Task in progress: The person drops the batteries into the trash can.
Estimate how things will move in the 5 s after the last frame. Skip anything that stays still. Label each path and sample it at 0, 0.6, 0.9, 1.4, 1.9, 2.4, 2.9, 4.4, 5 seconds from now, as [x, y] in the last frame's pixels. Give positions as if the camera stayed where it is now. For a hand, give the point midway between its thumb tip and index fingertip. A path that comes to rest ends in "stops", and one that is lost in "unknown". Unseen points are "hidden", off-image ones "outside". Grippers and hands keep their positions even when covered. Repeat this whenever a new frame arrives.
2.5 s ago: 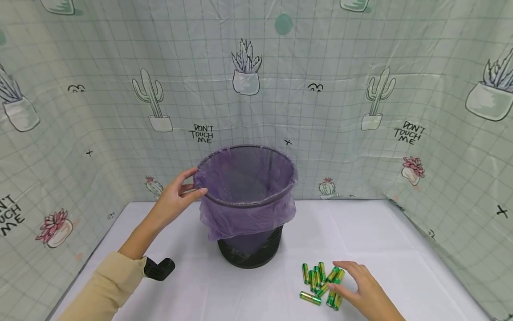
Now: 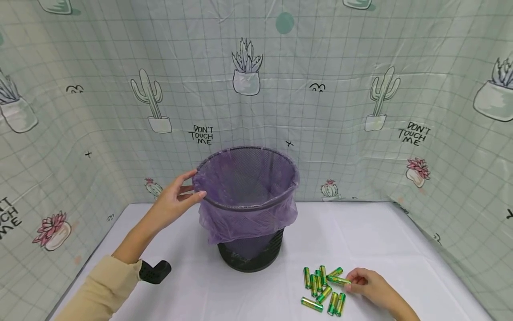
green and gold AA battery: [339, 281] [334, 256] [328, 235] [311, 202] [289, 180] [271, 176] [278, 186] hidden hidden
right hand: [345, 282] [339, 258] [334, 237] [318, 208] [295, 186] [280, 183] [277, 187] [296, 201] [324, 224]

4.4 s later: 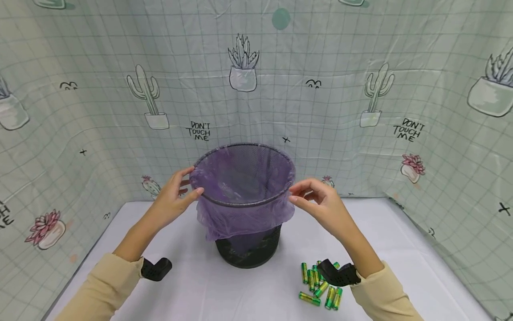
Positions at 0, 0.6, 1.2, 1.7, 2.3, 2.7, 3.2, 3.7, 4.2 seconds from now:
green and gold AA battery: [333, 267] [333, 267] [333, 267] [333, 267] [333, 267] [330, 266] [330, 266] [329, 263] [329, 249]
right hand: [293, 196] [321, 219] [334, 238] [337, 255] [334, 259] [333, 262] [335, 265] [335, 264] [335, 251]

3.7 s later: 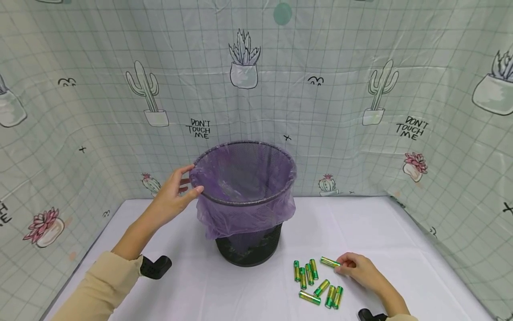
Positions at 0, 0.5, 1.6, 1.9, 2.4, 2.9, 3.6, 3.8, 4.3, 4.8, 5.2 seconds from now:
green and gold AA battery: [330, 263] [331, 249] [297, 180] [278, 178] [270, 186] hidden hidden hidden hidden hidden hidden
right hand: [336, 264] [337, 251] [306, 188] [288, 184] [274, 186] [274, 188] [274, 192] [276, 191] [301, 201] [322, 231] [332, 259]

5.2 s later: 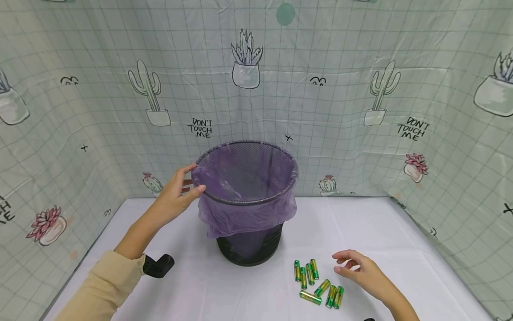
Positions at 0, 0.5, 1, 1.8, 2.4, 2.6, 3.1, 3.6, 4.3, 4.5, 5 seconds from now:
green and gold AA battery: [338, 297] [338, 297] [339, 298] [337, 297] [337, 297] [338, 297] [337, 298] [336, 299] [327, 269] [323, 246] [297, 194]
right hand: [333, 259] [338, 281] [339, 289] [339, 291] [340, 292] [340, 293] [341, 294] [342, 296] [331, 270] [326, 247] [305, 196]

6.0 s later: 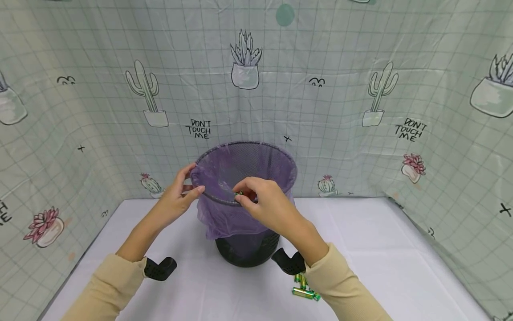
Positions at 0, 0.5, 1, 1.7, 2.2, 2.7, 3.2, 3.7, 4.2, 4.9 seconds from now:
green and gold AA battery: [317, 297] [317, 297] [317, 297] [317, 297] [317, 297] [317, 297] [322, 292] [321, 292] [323, 292] [318, 276]
right hand: [238, 197] [234, 198] [244, 194] [303, 223] [319, 250] [324, 278] [322, 290] [324, 293] [325, 294] [320, 277]

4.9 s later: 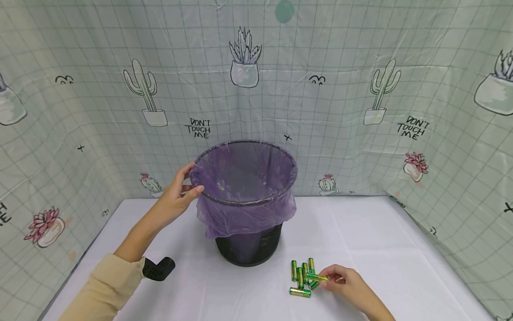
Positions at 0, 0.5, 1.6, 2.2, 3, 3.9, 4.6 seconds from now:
green and gold AA battery: [317, 277] [314, 231] [276, 183] hidden hidden hidden hidden
right hand: [320, 277] [316, 226] [278, 180] [275, 183] [288, 188] [316, 252] [323, 276]

